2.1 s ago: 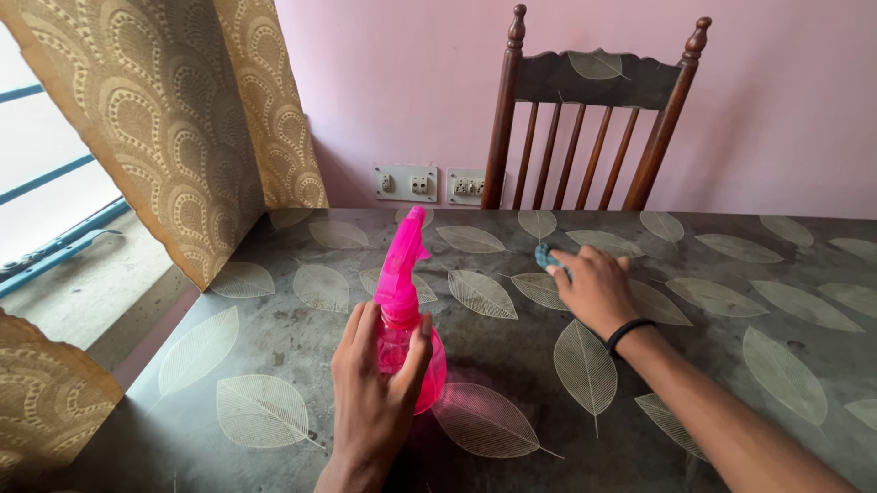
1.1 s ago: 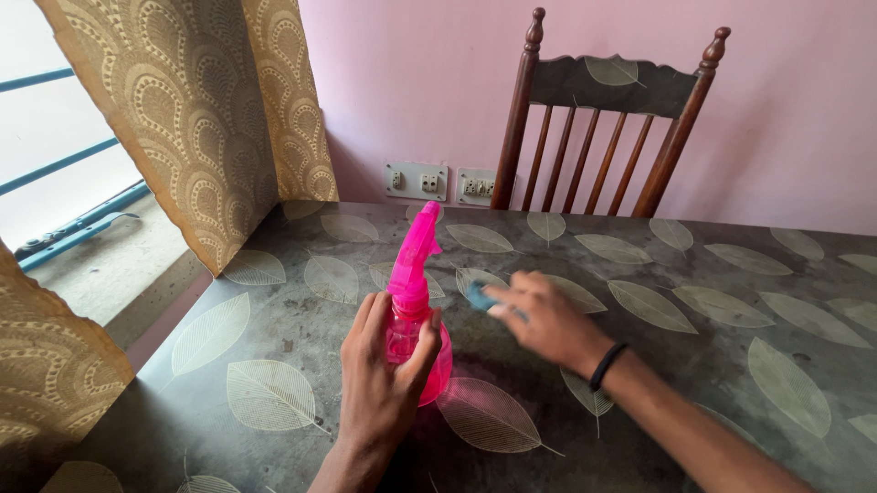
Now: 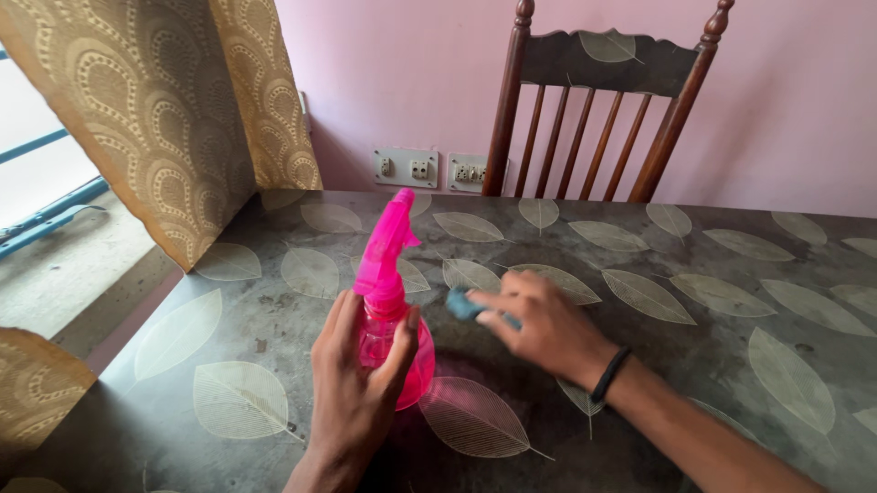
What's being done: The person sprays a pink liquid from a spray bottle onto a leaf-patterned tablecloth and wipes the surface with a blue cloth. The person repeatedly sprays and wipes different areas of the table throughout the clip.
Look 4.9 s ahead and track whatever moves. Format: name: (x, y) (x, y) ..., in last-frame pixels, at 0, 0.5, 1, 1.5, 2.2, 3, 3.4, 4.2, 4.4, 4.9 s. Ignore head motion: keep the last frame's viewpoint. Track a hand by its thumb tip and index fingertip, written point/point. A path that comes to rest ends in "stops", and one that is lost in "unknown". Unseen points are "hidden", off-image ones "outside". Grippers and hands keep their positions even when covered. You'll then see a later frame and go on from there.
pink spray bottle: (386, 305) (381, 308) (303, 400) (297, 409) (294, 409) (303, 409) (308, 406) (308, 407) (314, 397) (323, 401)
blue cloth: (466, 305) (439, 335) (472, 320) (491, 306) (462, 330) (407, 411) (459, 325) (394, 368) (409, 360) (449, 427)
left hand: (411, 318)/(394, 298) (407, 318)/(389, 295) (336, 410)/(312, 376) (331, 422)/(294, 377) (332, 426)/(285, 372) (337, 423)/(296, 374) (344, 424)/(303, 375) (333, 458)/(287, 381) (343, 450)/(305, 379) (346, 455)/(307, 386)
right hand: (485, 321)/(474, 298) (458, 357)/(442, 327) (484, 342)/(479, 317) (503, 325)/(497, 299) (474, 356)/(463, 326) (437, 439)/(415, 403) (468, 351)/(462, 323) (411, 396)/(402, 360) (431, 375)/(414, 346) (485, 452)/(460, 421)

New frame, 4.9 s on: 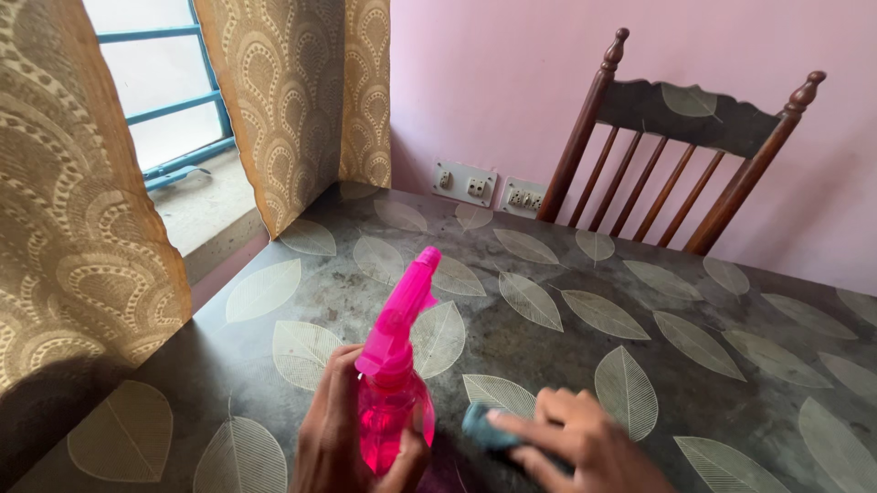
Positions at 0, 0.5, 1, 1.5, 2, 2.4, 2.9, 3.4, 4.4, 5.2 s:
pink spray bottle: (392, 370) (394, 380) (391, 371) (393, 377) (389, 376) (350, 356) (337, 343) (343, 336) stops
blue cloth: (485, 427) (481, 443) (535, 371) outside (536, 389) outside (420, 419) (462, 326) (404, 376) (397, 372)
left hand: (404, 423)/(382, 353) (413, 421)/(382, 356) (412, 417)/(383, 346) (415, 423)/(389, 353) (411, 422)/(381, 344) (381, 389)/(347, 351) (374, 370)/(320, 330) stops
right hand: (517, 458)/(497, 423) (503, 491)/(493, 444) (551, 399)/(539, 359) outside (552, 417)/(545, 381) outside (438, 452)/(426, 420) (472, 346)/(466, 324) (407, 400)/(392, 371) (399, 407)/(385, 378)

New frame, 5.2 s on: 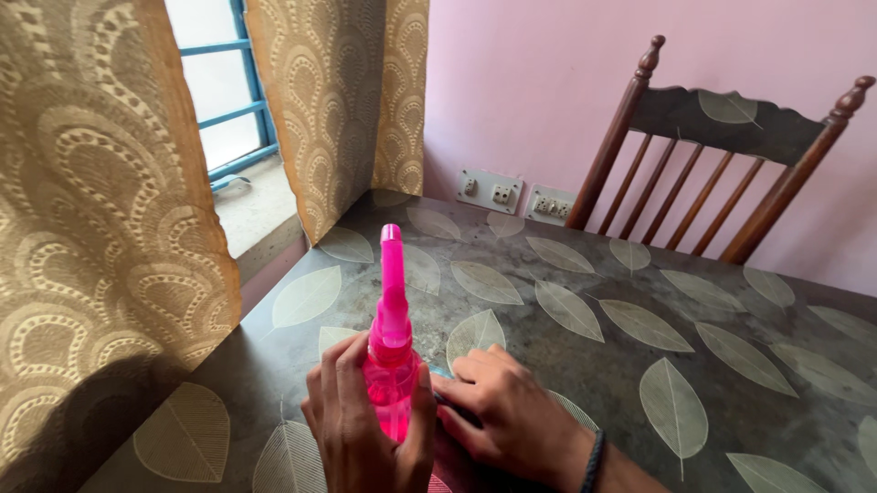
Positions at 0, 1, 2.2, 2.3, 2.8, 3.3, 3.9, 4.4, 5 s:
blue cloth: (440, 378) (525, 297) (438, 374) (447, 352) (505, 309) (526, 292) (447, 345) (484, 328) (568, 300)
left hand: (426, 375)/(376, 332) (425, 373)/(375, 335) (424, 373)/(377, 334) (424, 376)/(380, 333) (421, 377)/(381, 338) (420, 378)/(381, 338) (422, 376)/(383, 339) (424, 373)/(386, 338) (429, 376)/(371, 312)
right hand: (443, 413)/(428, 383) (532, 316)/(531, 295) (455, 394)/(436, 367) (469, 367)/(455, 344) (516, 327)/(510, 314) (539, 310)/(532, 297) (467, 359)/(454, 338) (499, 345)/(489, 329) (580, 313)/(574, 299)

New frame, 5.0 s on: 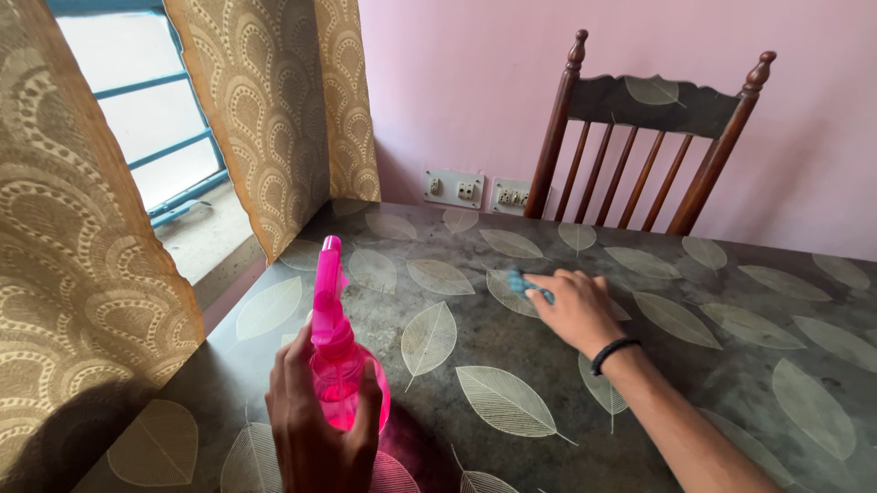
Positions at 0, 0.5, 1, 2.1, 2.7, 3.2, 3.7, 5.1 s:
pink spray bottle: (336, 342) (358, 330) (342, 377) (393, 285) (378, 286) stops
blue cloth: (521, 283) (546, 309) (548, 311) (525, 251) (541, 253) (468, 274) (413, 307) (413, 302)
left hand: (371, 363)/(310, 310) (400, 226)/(397, 271) (437, 295)/(398, 322) (438, 308)/(398, 272) (414, 304)/(380, 283) stops
right hand: (531, 294)/(527, 281) (557, 325)/(550, 305) (559, 328)/(552, 307) (528, 263)/(530, 248) (540, 263)/(542, 250) (481, 287)/(474, 277) (431, 321)/(419, 305) (433, 315)/(422, 301)

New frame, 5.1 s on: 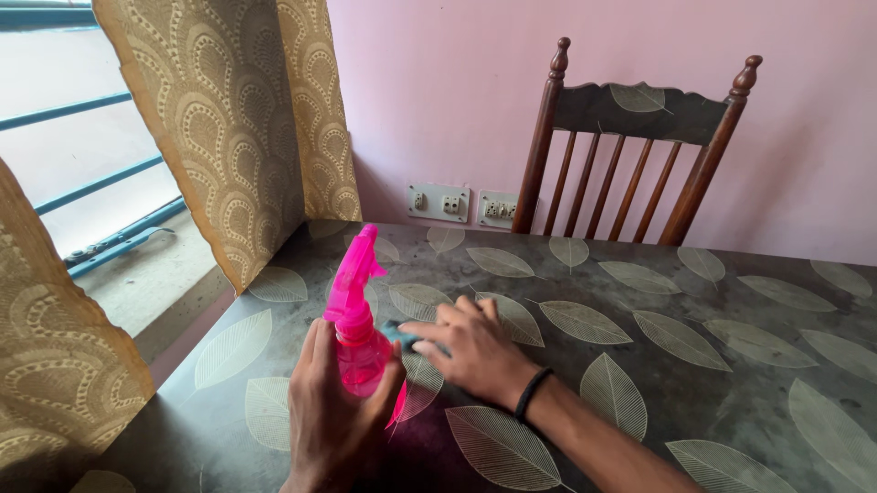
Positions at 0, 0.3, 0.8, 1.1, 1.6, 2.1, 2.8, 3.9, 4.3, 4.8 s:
blue cloth: (399, 334) (507, 282) (457, 303) (474, 293) (490, 268) (402, 308) (455, 309) (463, 403) (536, 334) (546, 323)
left hand: (396, 351)/(359, 324) (396, 349)/(359, 325) (396, 351)/(357, 325) (397, 348)/(359, 327) (397, 348)/(361, 328) (403, 352)/(364, 325) (399, 354)/(362, 319) (408, 360)/(365, 326) stops
right hand: (420, 348)/(408, 333) (514, 297)/(513, 280) (472, 319)/(465, 304) (484, 310)/(479, 293) (496, 281)/(490, 267) (421, 318)/(410, 307) (474, 323)/(462, 309) (484, 432)/(471, 400) (549, 358)/(541, 331) (554, 343)/(548, 323)

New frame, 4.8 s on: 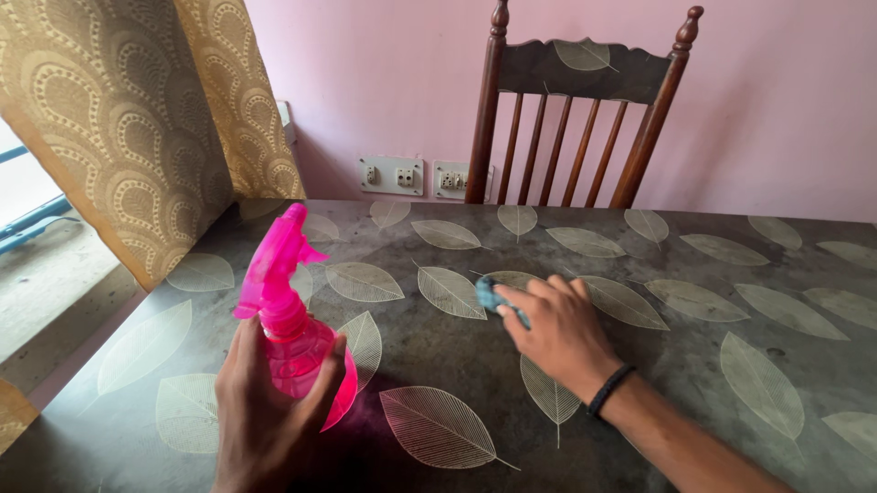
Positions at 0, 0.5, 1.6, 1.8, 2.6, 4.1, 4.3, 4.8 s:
pink spray bottle: (285, 320) (284, 320) (301, 316) (347, 311) (452, 334) stops
blue cloth: (491, 294) (413, 357) (417, 370) (436, 406) (599, 373) (654, 334) (596, 375) (653, 329)
left hand: (340, 345)/(295, 315) (338, 344)/(294, 318) (353, 337)/(309, 304) (396, 339)/(363, 308) (502, 368)/(453, 309) (507, 368)/(462, 305) stops
right hand: (498, 314)/(493, 294) (441, 375)/(426, 353) (443, 401)/(427, 366) (471, 427)/(445, 396) (636, 396)/(606, 365) (679, 359)/(659, 323) (624, 412)/(605, 368) (676, 353)/(662, 322)

